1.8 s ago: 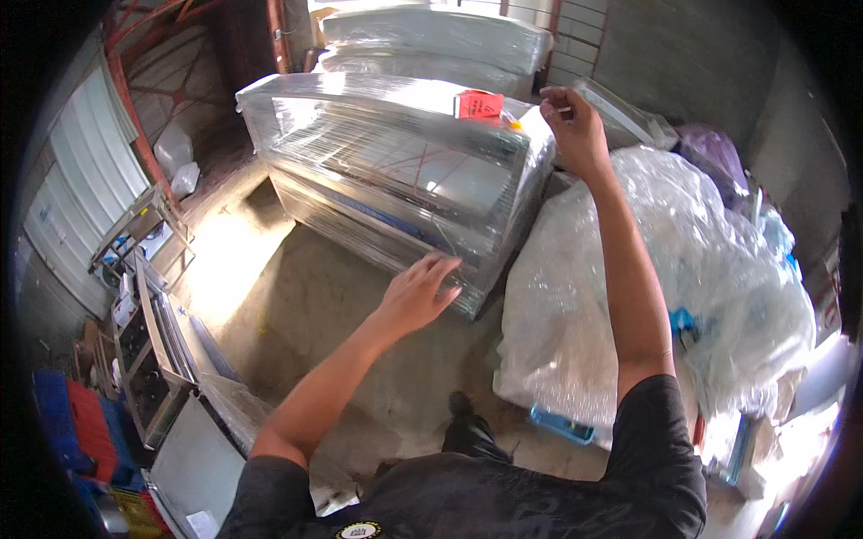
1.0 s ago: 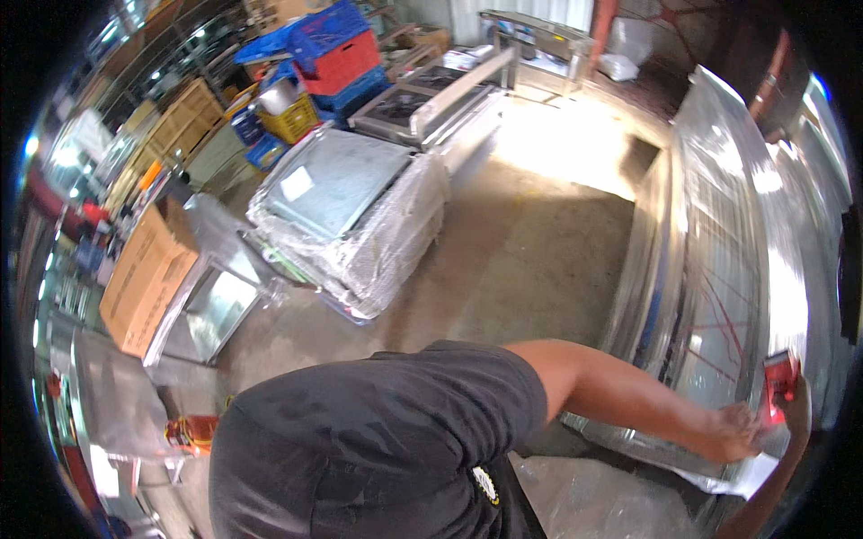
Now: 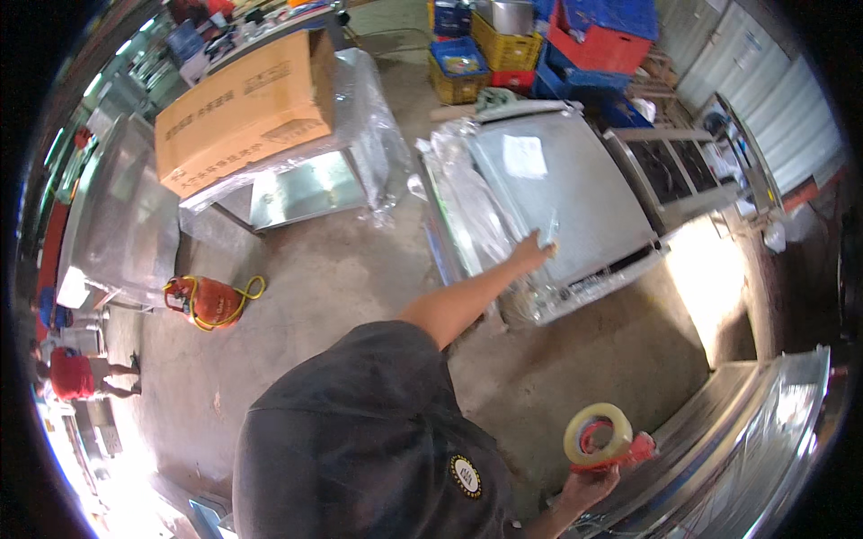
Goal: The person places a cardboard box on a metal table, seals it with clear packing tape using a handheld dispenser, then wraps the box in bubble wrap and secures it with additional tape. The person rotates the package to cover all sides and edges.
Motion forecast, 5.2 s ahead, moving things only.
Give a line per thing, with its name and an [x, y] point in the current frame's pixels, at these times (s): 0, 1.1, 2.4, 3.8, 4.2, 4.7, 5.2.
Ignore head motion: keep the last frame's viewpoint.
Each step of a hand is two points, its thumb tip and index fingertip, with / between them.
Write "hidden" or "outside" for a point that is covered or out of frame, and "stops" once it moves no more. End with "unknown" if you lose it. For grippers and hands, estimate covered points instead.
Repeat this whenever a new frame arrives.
red tape dispenser with clear tape roll: [607, 442] [266, 211] [263, 73] [262, 59] stops
left hand: [553, 247]/[539, 235] [216, 222]/[212, 195] [226, 75]/[229, 74] [227, 69]/[228, 69] [229, 71]/[229, 73] [223, 66]/[225, 65] [221, 64]/[222, 68]
right hand: [618, 469]/[620, 447] [237, 229]/[249, 194] [249, 71]/[246, 54] [248, 50]/[236, 46] stops

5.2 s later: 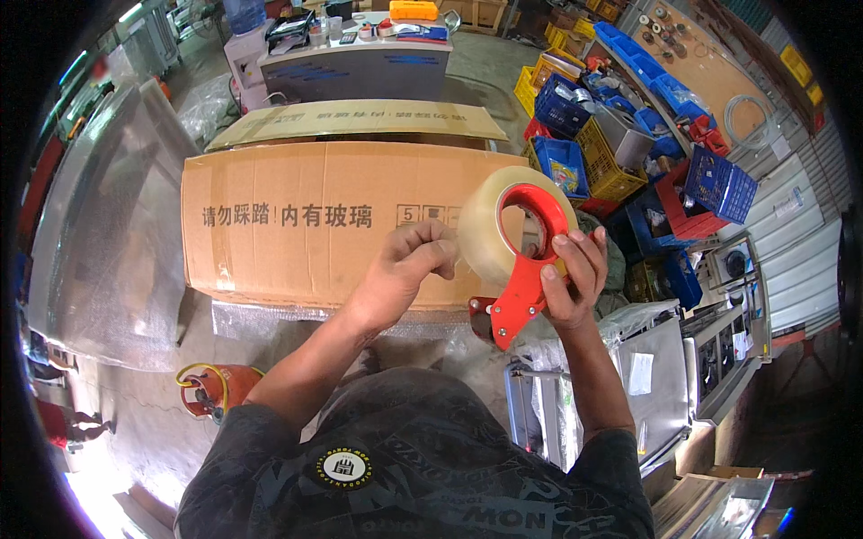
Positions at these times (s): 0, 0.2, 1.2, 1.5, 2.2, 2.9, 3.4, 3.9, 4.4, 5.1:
red tape dispenser with clear tape roll: [518, 253] [520, 250] [490, 91] [462, 121] [457, 120] [466, 110] [478, 262] [472, 333] [459, 344] [486, 395]
large cardboard box with Chinese print: [351, 212] [351, 212] [351, 212] [351, 212] [382, 188] [365, 190] [367, 197] [381, 215] [378, 218] [345, 207]
left hand: [450, 245]/[449, 256] [460, 245]/[453, 251] outside [450, 70]/[443, 68] [451, 110]/[441, 118] [416, 202]/[416, 168] [412, 201]/[407, 169] [411, 199]/[405, 168] [411, 199]/[406, 168] [454, 320]/[477, 308]
right hand: [536, 263]/[545, 270] [537, 262]/[545, 269] [471, 114]/[501, 104] [450, 129]/[478, 129] [447, 132]/[472, 126] [457, 127]/[482, 122] [464, 281]/[495, 265] [459, 350]/[490, 333] [448, 361]/[476, 347] [478, 389]/[489, 388]

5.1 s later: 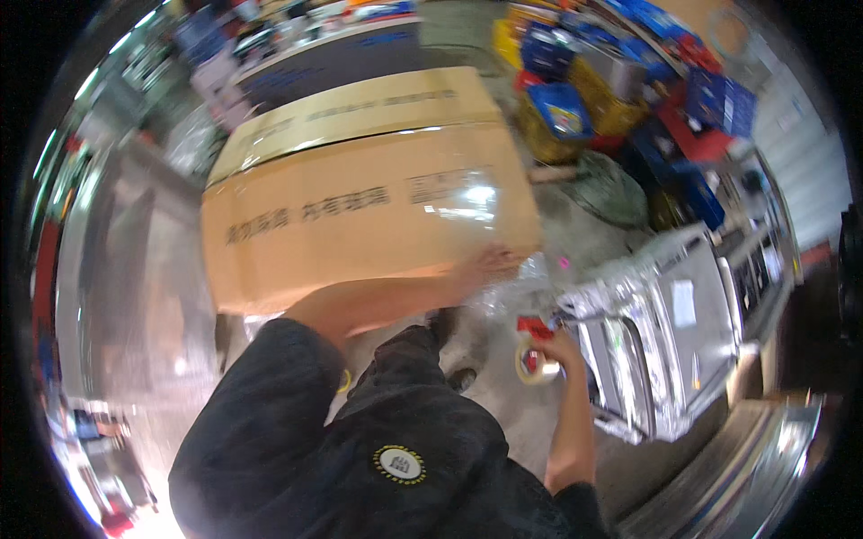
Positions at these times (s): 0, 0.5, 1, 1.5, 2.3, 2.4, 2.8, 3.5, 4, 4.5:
red tape dispenser with clear tape roll: [537, 350] [442, 308] [259, 201] [246, 167] [233, 142] [237, 141] [235, 148] [233, 183] [240, 312] [270, 345]
large cardboard box with Chinese print: [367, 189] [367, 189] [367, 189] [367, 189] [367, 189] [367, 189] [367, 189] [363, 199] [378, 205] [380, 221]
left hand: [490, 279]/[511, 263] [391, 277]/[403, 270] [231, 180]/[243, 183] [226, 162]/[239, 161] [277, 88]/[278, 93] [289, 97]/[290, 102] [285, 109]/[281, 108] [242, 203]/[241, 186] [245, 192]/[244, 177] [242, 191]/[243, 175]
right hand: [528, 346]/[539, 343] [437, 334]/[462, 289] [273, 225]/[269, 176] [265, 202]/[267, 153] [226, 172]/[247, 129] [228, 168]/[253, 128] [229, 174]/[251, 134] [228, 211]/[246, 178] [242, 339]/[254, 302] [269, 372]/[280, 339]

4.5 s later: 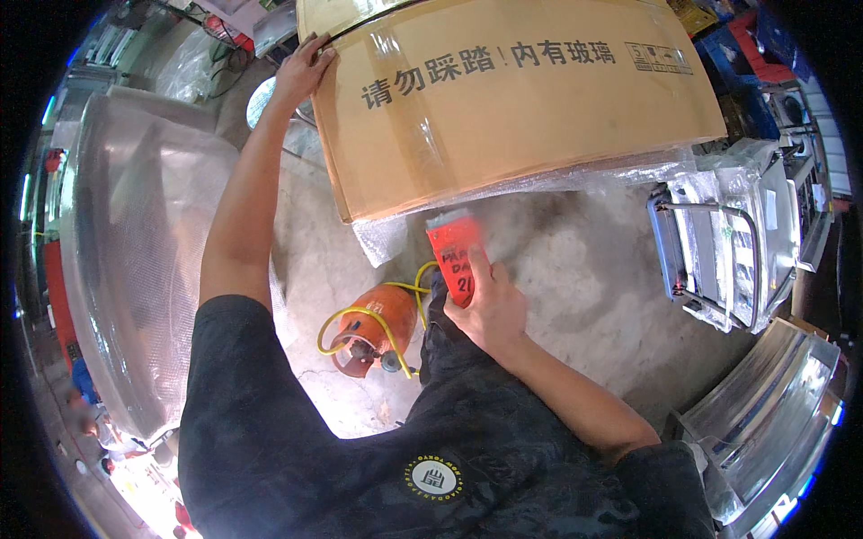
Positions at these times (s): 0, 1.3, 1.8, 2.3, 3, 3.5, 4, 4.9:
red tape dispenser with clear tape roll: [457, 256] [758, 266] [775, 248] stops
large cardboard box with Chinese print: [506, 88] [515, 53] stops
sheet of bubble wrap: [539, 185] [539, 185] [630, 75] [673, 84] [695, 26] [675, 19] outside outside
left hand: [332, 49]/[324, 34] [659, 209]/[661, 195] [647, 181]/[645, 175] [702, 153]/[697, 148] [753, 93]/[712, 51] [641, 125]/[626, 128] [733, 115]/[726, 105] [775, 213]/[769, 239]
right hand: [452, 297]/[473, 243] [759, 272]/[765, 275] [768, 255]/[781, 256] [738, 216]/[732, 219] [707, 103]/[699, 86] [715, 37]/[693, 32] unknown

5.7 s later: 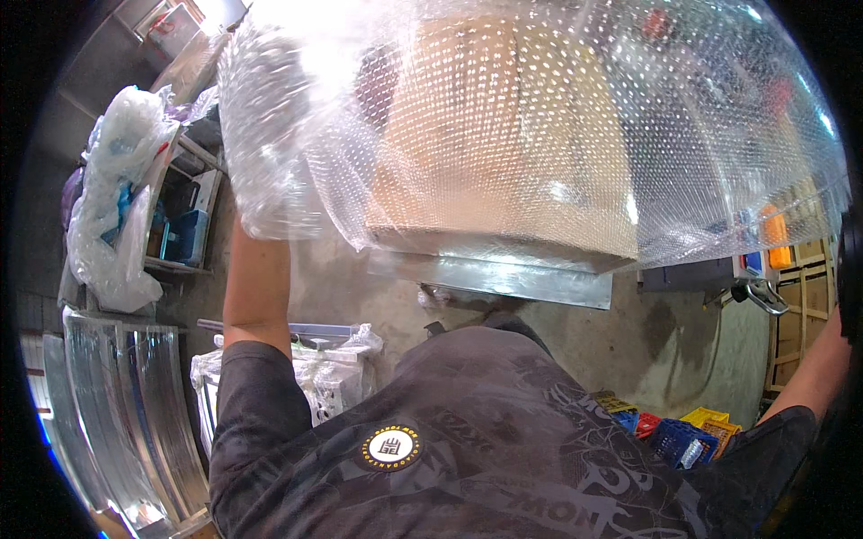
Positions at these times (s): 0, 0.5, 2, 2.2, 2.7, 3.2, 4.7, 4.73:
sheet of bubble wrap: [506, 141] [530, 97] [476, 152] [474, 154] [491, 156] [488, 162] [472, 166] [474, 164]
left hand: [308, 48]/[273, 20] [306, 18]/[301, 29] [352, 240]/[343, 246] [342, 220]/[344, 226] [283, 217]/[276, 212] [351, 246]/[362, 250] [411, 71]/[418, 75] [414, 68]/[422, 72]

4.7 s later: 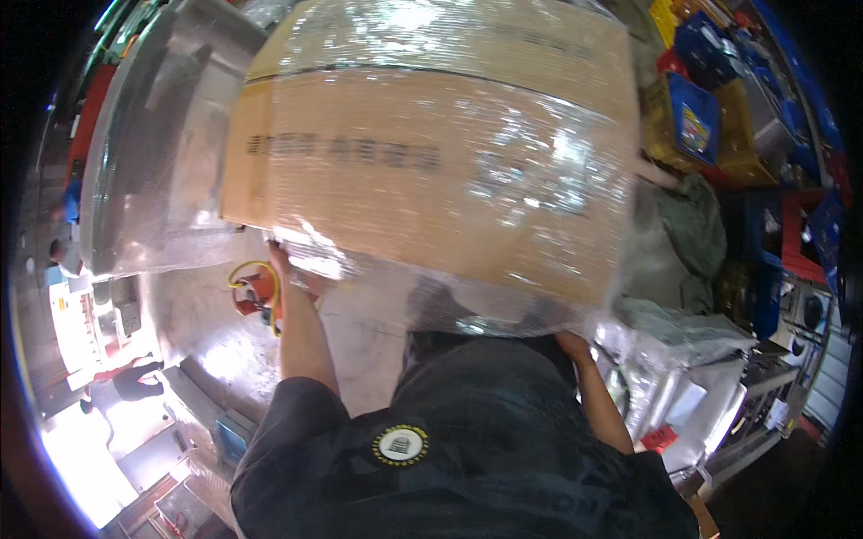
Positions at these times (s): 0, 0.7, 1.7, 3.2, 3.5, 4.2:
sheet of bubble wrap: [448, 168] [456, 180] [432, 155] [218, 189] [216, 199] [215, 146]
left hand: [278, 235]/[284, 226] [263, 201]/[278, 201] [309, 258]/[340, 265] [255, 254]/[251, 234] [218, 263]/[222, 253] [192, 126]/[209, 122]
right hand: [544, 319]/[548, 304] [531, 309]/[555, 309] [605, 339]/[610, 340] [208, 247]/[207, 223] [195, 240]/[192, 231] [164, 220]/[162, 196]

